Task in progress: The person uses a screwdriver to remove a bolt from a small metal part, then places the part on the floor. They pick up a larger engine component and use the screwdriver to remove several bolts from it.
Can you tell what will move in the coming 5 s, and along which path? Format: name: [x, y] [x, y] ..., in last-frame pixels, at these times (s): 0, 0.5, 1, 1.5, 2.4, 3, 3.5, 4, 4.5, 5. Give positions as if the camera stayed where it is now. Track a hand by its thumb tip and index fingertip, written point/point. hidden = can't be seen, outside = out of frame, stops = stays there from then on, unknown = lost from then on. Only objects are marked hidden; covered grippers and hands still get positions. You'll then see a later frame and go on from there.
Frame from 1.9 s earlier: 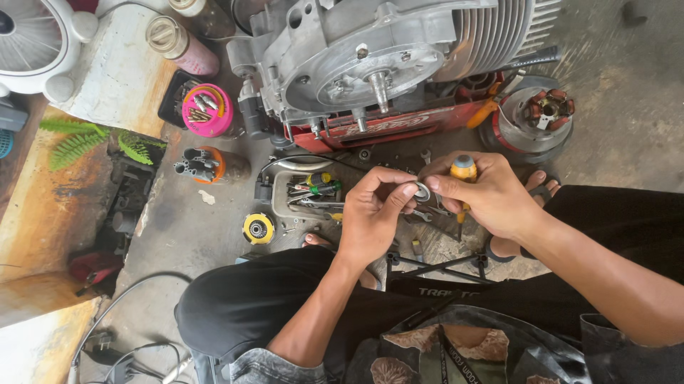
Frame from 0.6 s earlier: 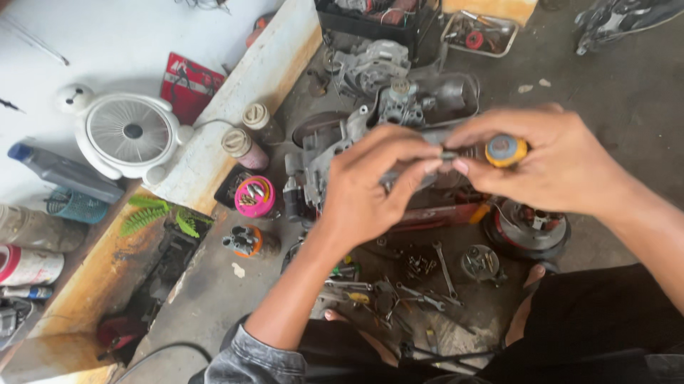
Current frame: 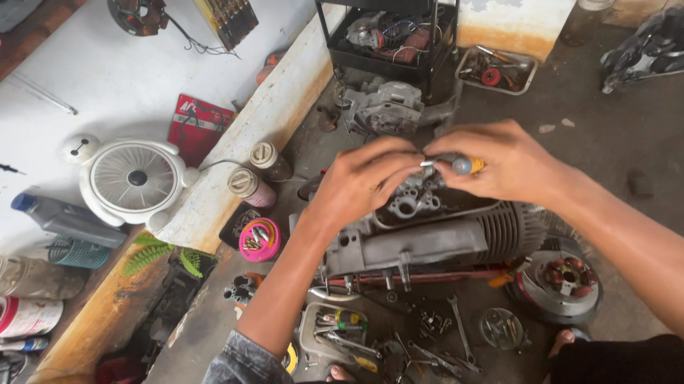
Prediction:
yellow-handled screwdriver: [467, 166] [459, 175] [464, 173] [465, 172] [458, 161] [451, 155] [447, 150] [453, 104] [459, 51] [449, 165]
small round metal cap: [429, 164] [418, 170] [418, 172] [417, 173] [415, 168] [414, 168] [414, 171] [414, 166] [414, 166] [412, 173]
left hand: [415, 169]/[422, 163] [402, 173]/[409, 168] [398, 174]/[410, 174] [405, 177]/[410, 172] [413, 183]/[405, 145] [415, 184]/[407, 146] [412, 188]/[410, 143] [324, 58]/[343, 53] [405, 125]/[414, 127] [415, 186]/[406, 162]
right hand: [436, 170]/[429, 155] [428, 179]/[421, 161] [433, 181]/[421, 170] [435, 184]/[419, 169] [427, 170]/[415, 163] [428, 172]/[417, 171] [429, 177]/[413, 168] [420, 22]/[438, 27] [419, 71]/[427, 74] [421, 177]/[408, 170]

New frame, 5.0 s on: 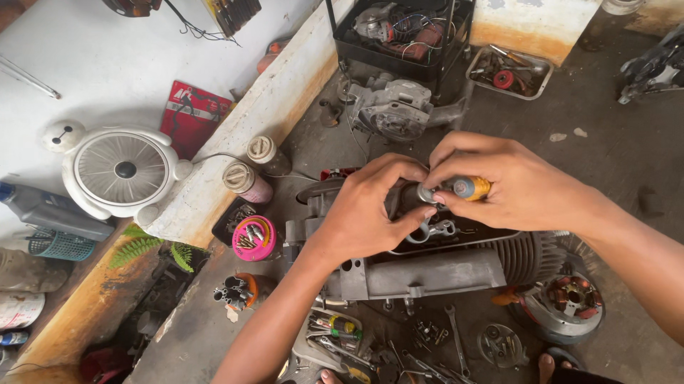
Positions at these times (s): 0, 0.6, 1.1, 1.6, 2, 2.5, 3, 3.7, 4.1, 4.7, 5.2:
yellow-handled screwdriver: [471, 188] [472, 192] [474, 193] [471, 191] [473, 189] [470, 191] [465, 195] [540, 108] [522, 105] [500, 117] [496, 126]
left hand: [431, 208]/[423, 181] [427, 205]/[422, 178] [426, 207]/[421, 179] [427, 206]/[420, 178] [426, 206]/[421, 180] [427, 205]/[420, 180] [425, 207]/[420, 180] [427, 209]/[421, 183] [437, 207]/[435, 168] [435, 203]/[440, 180] [434, 204]/[435, 181]
right hand: [439, 199]/[424, 190] [439, 201]/[430, 186] [443, 197]/[430, 192] [444, 192]/[429, 185] [442, 194]/[431, 190] [436, 199]/[431, 189] [434, 201]/[436, 187] [510, 129]/[496, 105] [505, 115]/[514, 60] [482, 134]/[488, 75] [494, 145]/[459, 111]

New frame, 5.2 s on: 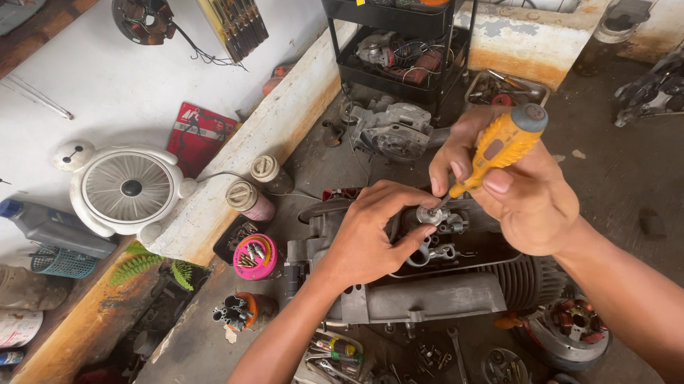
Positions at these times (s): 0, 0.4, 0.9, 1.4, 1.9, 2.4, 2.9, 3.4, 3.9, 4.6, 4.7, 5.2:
yellow-handled screwdriver: [489, 156] [481, 155] [482, 156] [482, 171] [483, 173] [479, 158] [477, 164] [477, 168] [479, 168] [469, 159] [475, 164] [477, 158]
left hand: [433, 228]/[433, 205] [432, 227]/[432, 204] [431, 227]/[433, 206] [443, 212]/[441, 201] [440, 209]/[436, 199] [445, 212]/[439, 199] [443, 210]/[441, 198] [441, 208]/[442, 196] [441, 207]/[442, 198] [441, 205]/[446, 196] [441, 207]/[448, 198] [439, 204]/[450, 200]
right hand: [487, 174]/[454, 141] [476, 176]/[431, 132] [454, 196]/[441, 164] [440, 219]/[443, 190] [440, 217]/[437, 197] [450, 203]/[443, 184] [448, 209]/[449, 192] [446, 210]/[450, 180] [443, 212]/[455, 182] [465, 189]/[442, 170] [462, 198]/[453, 177] [460, 192]/[446, 167]

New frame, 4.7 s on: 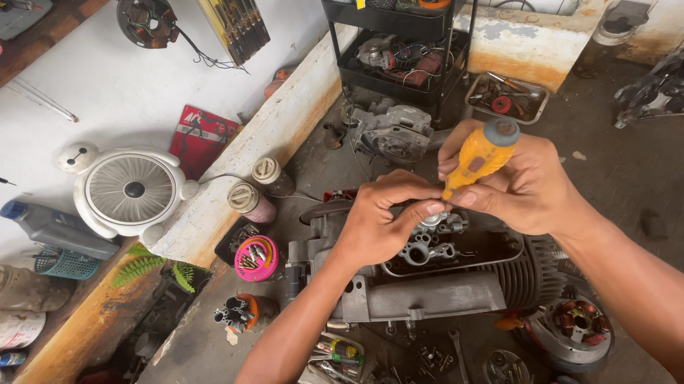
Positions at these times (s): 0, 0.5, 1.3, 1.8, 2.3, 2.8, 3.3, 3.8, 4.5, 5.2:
yellow-handled screwdriver: [473, 163] [475, 157] [475, 159] [475, 165] [475, 164] [472, 160] [480, 162] [485, 135] [473, 137] [478, 128]
left hand: [440, 206]/[447, 197] [439, 203]/[450, 199] [438, 202]/[451, 199] [435, 202]/[451, 201] [444, 208]/[452, 209] [439, 204]/[439, 212] [440, 204]/[453, 206] [435, 200]/[445, 200] [435, 201]/[445, 203] [438, 201]/[455, 205]
right hand: [461, 197]/[452, 176] [459, 191]/[445, 166] [456, 188]/[447, 168] [469, 193]/[441, 171] [466, 192]/[426, 171] [461, 195]/[438, 180] [477, 177]/[439, 162] [448, 121]/[458, 144] [455, 153]/[442, 127] [462, 141]/[452, 166]

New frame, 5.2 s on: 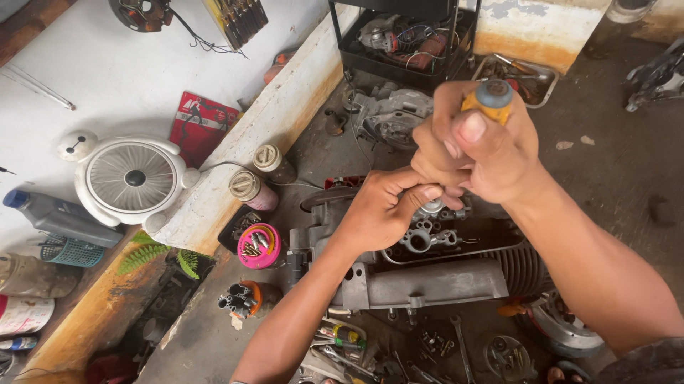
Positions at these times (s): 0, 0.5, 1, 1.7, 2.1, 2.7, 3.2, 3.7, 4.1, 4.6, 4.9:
yellow-handled screwdriver: [481, 110] [487, 118] [475, 109] [471, 129] [491, 125] [470, 158] [471, 147] [511, 118] [489, 133] [495, 107] [509, 115]
left hand: [439, 188]/[456, 192] [437, 185]/[454, 193] [437, 185]/[454, 194] [434, 184]/[439, 201] [436, 185]/[454, 188] [441, 191]/[456, 192] [438, 187]/[453, 191] stops
right hand: [463, 124]/[453, 151] [475, 133]/[444, 150] [471, 116]/[443, 122] [461, 140]/[426, 89] [459, 124]/[457, 137] [490, 133]/[446, 151] [479, 114]/[450, 141] [480, 95]/[463, 128] [509, 112]/[463, 149] [465, 103]/[454, 147] [477, 97]/[465, 150]

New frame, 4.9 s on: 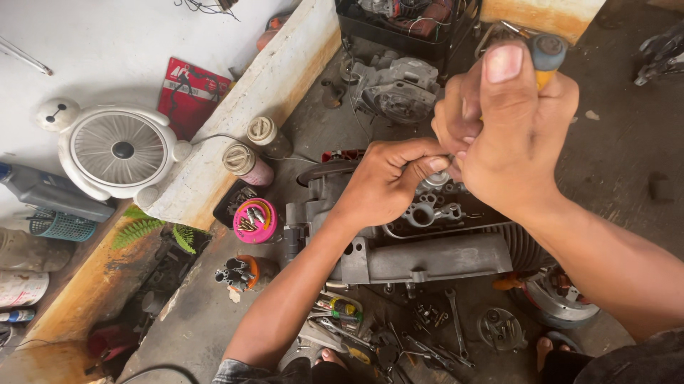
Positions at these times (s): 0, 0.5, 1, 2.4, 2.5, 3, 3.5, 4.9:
yellow-handled screwdriver: [538, 70] [599, 68] [615, 66] [520, 68] [515, 76] [539, 75] outside [503, 365]
left hand: [444, 159]/[459, 163] [437, 182]/[453, 153] [439, 179]/[444, 158] [437, 162]/[450, 164] [436, 162]/[449, 165] [426, 158]/[448, 148] [456, 199]/[470, 179] [458, 376]/[465, 361]
right hand: [504, 47]/[482, 114] [667, 10]/[565, 81] outside/[581, 75] [484, 62]/[471, 109] [472, 64]/[466, 112] outside/[524, 61] outside [509, 348]/[506, 346]

